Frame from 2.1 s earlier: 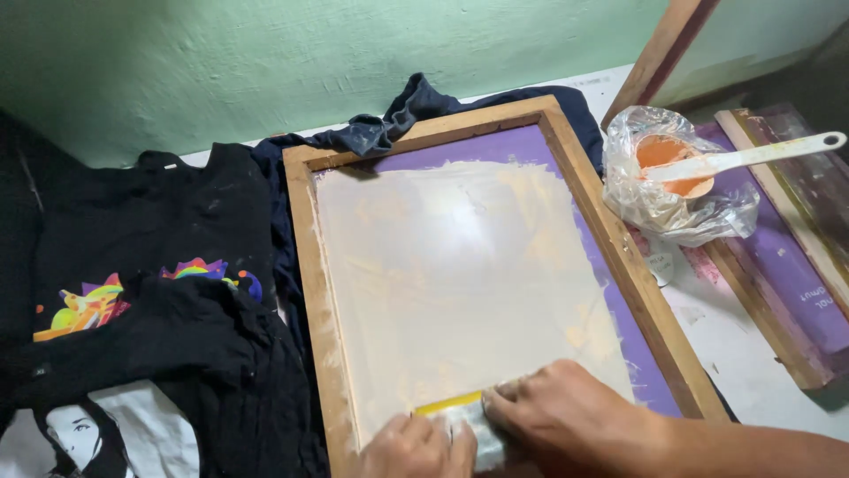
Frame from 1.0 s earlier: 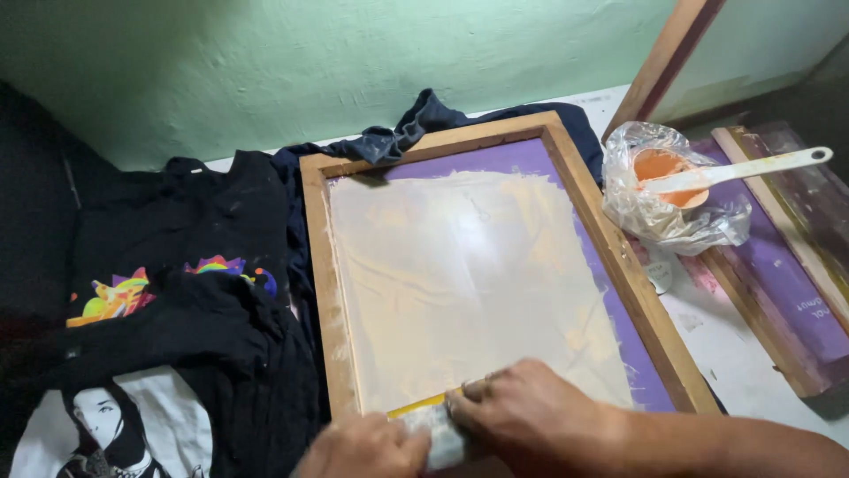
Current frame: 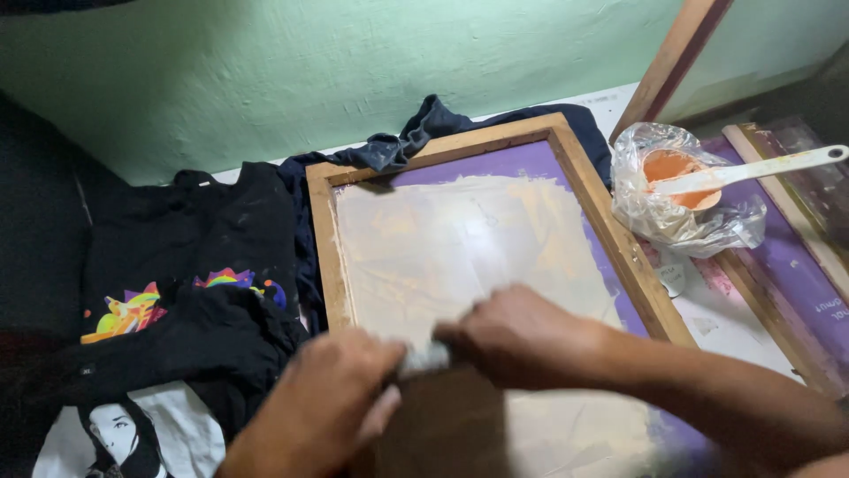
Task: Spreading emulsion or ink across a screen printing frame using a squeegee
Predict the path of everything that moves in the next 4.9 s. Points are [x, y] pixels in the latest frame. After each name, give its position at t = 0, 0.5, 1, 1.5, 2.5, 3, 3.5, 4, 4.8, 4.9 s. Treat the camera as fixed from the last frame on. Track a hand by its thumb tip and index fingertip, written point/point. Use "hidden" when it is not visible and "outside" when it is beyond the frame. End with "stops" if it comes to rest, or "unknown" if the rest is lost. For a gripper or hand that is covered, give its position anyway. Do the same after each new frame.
gray squeegee with yellow blade: [427, 358] [379, 270] [465, 348] [512, 242] [386, 242] [489, 228] [452, 246] [400, 261] [450, 300] [416, 312]
left hand: [395, 394]/[390, 374] [351, 303]/[356, 282] [450, 442]/[430, 383] [521, 335]/[490, 297] [312, 221]/[314, 214] [341, 250]/[342, 235] [417, 377]/[379, 347] [415, 388]/[396, 393] [361, 336]/[368, 292] [361, 339]/[367, 297]
right hand: [471, 345]/[458, 343] [425, 271]/[412, 261] [525, 358]/[535, 296] [530, 248]/[530, 231] [373, 247]/[394, 158] [465, 235]/[502, 135] [434, 250]/[458, 156] [383, 267]/[410, 168] [420, 311]/[458, 206] [400, 326]/[426, 218]

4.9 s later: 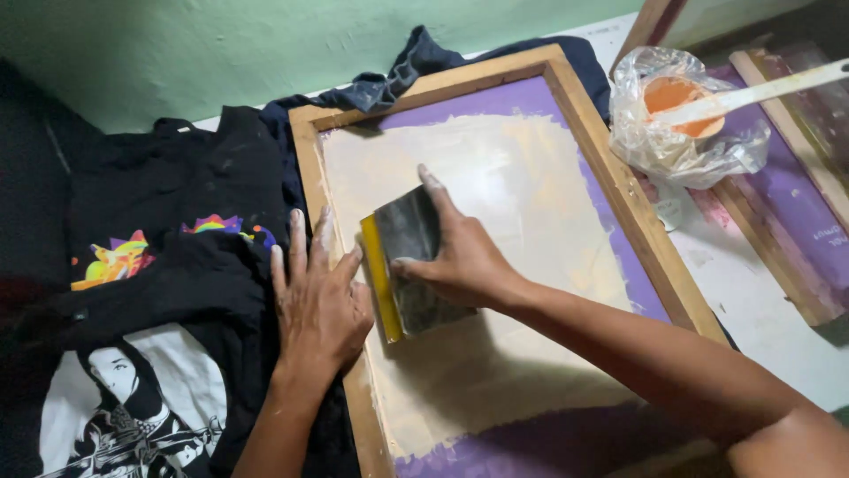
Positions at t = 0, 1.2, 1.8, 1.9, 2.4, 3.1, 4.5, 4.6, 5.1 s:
gray squeegee with yellow blade: [411, 263] [556, 224] [529, 245] [538, 257] [527, 259] [566, 257] [535, 249] [577, 247] [472, 292]
left hand: [357, 291]/[362, 250] [336, 196]/[355, 189] [349, 227]/[363, 224] [351, 224]/[364, 201] [343, 239]/[362, 220] [364, 230]/[386, 217] [361, 215]/[368, 195] [377, 229]/[375, 207] [390, 193]/[382, 173]
right hand: [395, 276]/[419, 167] [519, 238]/[555, 135] [501, 265]/[530, 158] [501, 270]/[535, 165] [503, 271]/[528, 167] [541, 270]/[577, 172] [512, 260]/[542, 165] [555, 259]/[589, 164] [457, 306]/[469, 197]

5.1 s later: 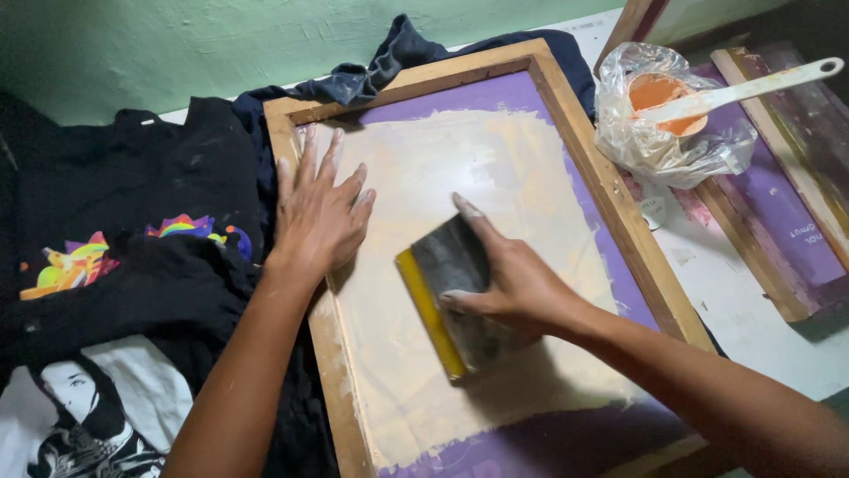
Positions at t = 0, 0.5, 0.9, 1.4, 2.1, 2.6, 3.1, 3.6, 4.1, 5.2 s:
gray squeegee with yellow blade: [459, 297] [393, 288] [586, 235] [474, 256] [415, 296] [504, 273] [576, 255] [478, 285] [394, 361] [585, 264]
left hand: [372, 196]/[363, 175] [374, 174]/[363, 157] [343, 193]/[333, 193] [348, 197]/[343, 181] [369, 190]/[359, 177] [406, 169]/[384, 151] [357, 232]/[338, 217] [358, 209]/[347, 191] [388, 187]/[367, 169] [352, 227]/[340, 202]
right hand: [445, 313]/[455, 199] [381, 300]/[394, 189] [560, 240]/[605, 149] [446, 274]/[477, 178] [399, 308]/[412, 199] [480, 281]/[514, 168] [534, 262]/[583, 158] [457, 298]/[489, 196] [384, 370]/[392, 259] [534, 270]/[578, 178]

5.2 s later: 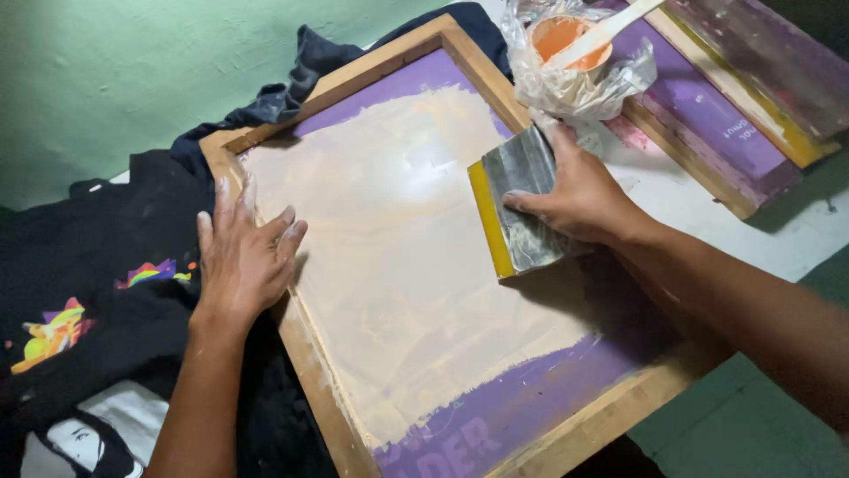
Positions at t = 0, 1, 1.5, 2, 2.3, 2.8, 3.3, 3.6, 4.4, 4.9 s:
gray squeegee with yellow blade: [524, 204] [355, 301] [458, 296] [534, 268] [378, 359] [525, 261] [333, 162] [306, 155] [313, 223] [396, 324]
left hand: [306, 225]/[293, 206] [344, 171]/[321, 158] [360, 229]/[336, 206] [345, 298]/[327, 271] [350, 239]/[342, 218] [323, 280]/[308, 256] [316, 264]/[272, 168] [292, 212]/[278, 142] [298, 260]/[302, 206] [377, 344]/[375, 280]
right hand: [476, 222]/[500, 127] [344, 309]/[346, 212] [443, 285]/[453, 182] [500, 288]/[508, 191] [372, 369]/[364, 260] [502, 263]/[514, 169] [316, 174]/[339, 124] [336, 192]/[314, 128] [335, 212]/[343, 220] [425, 310]/[422, 305]

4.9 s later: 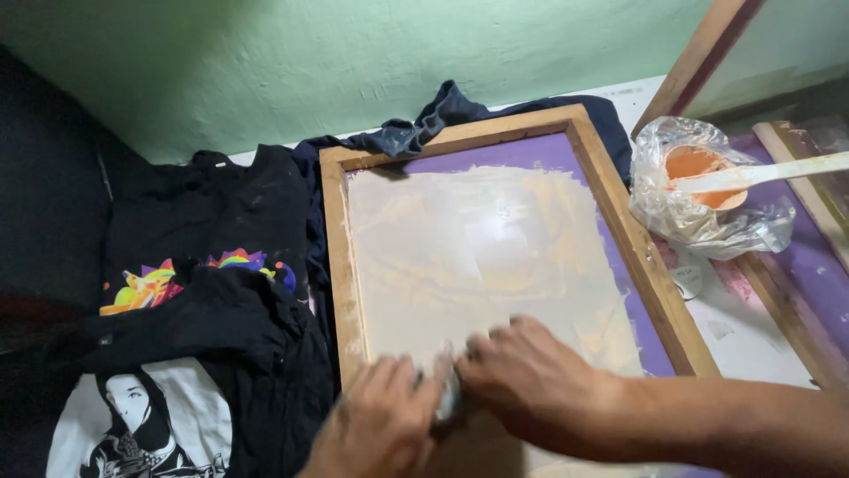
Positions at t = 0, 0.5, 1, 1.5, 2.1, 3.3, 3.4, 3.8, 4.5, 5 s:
gray squeegee with yellow blade: [448, 388] [417, 265] [459, 310] [493, 326] [488, 199] [537, 242] [549, 289] [596, 433] [443, 249] [478, 381]
left hand: [423, 401]/[444, 339] [400, 301]/[416, 259] [434, 341]/[453, 282] [459, 335]/[489, 295] [466, 225]/[479, 170] [502, 237]/[527, 217] [517, 282]/[538, 263] [568, 409]/[566, 401] [421, 283]/[437, 229] [440, 384]/[474, 329]
right hand: [479, 382]/[477, 375] [456, 269]/[451, 261] [495, 314]/[504, 307] [525, 327]/[510, 310] [515, 202]/[508, 201] [562, 249]/[559, 239] [574, 293]/[569, 283] [627, 416]/[606, 418] [469, 251]/[480, 246] [518, 370]/[510, 366]

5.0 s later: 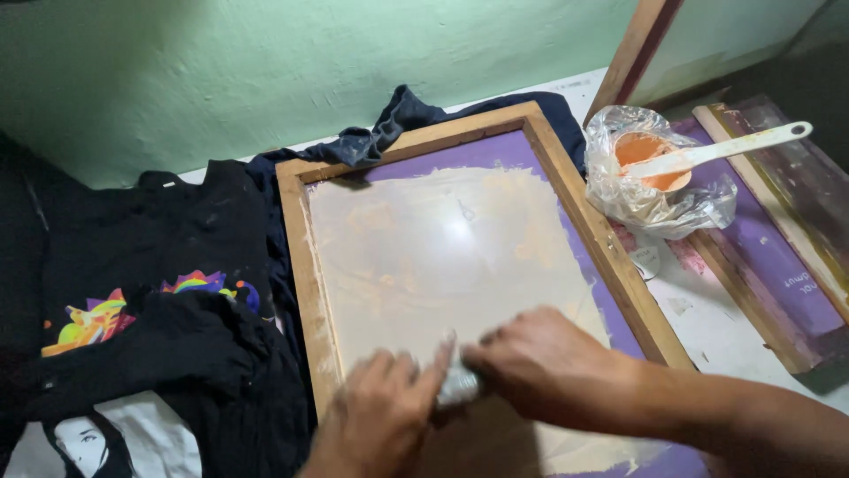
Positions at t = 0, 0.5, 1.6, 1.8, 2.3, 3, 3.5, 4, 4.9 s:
gray squeegee with yellow blade: [456, 382] [366, 262] [400, 270] [446, 390] [455, 215] [539, 418] [464, 201] [526, 330] [533, 293]
left hand: [419, 390]/[449, 331] [347, 301]/[360, 230] [376, 304]/[393, 251] [429, 389]/[441, 367] [427, 229]/[446, 188] [513, 396]/[533, 377] [434, 207]/[455, 175] [503, 331]/[518, 310] [498, 290]/[523, 261]
right hand: [496, 368]/[487, 364] [409, 251]/[408, 257] [435, 270]/[435, 265] [489, 395]/[467, 365] [478, 225]/[480, 217] [566, 426]/[539, 390] [489, 201]/[480, 201] [547, 324]/[540, 322] [560, 290]/[534, 279]

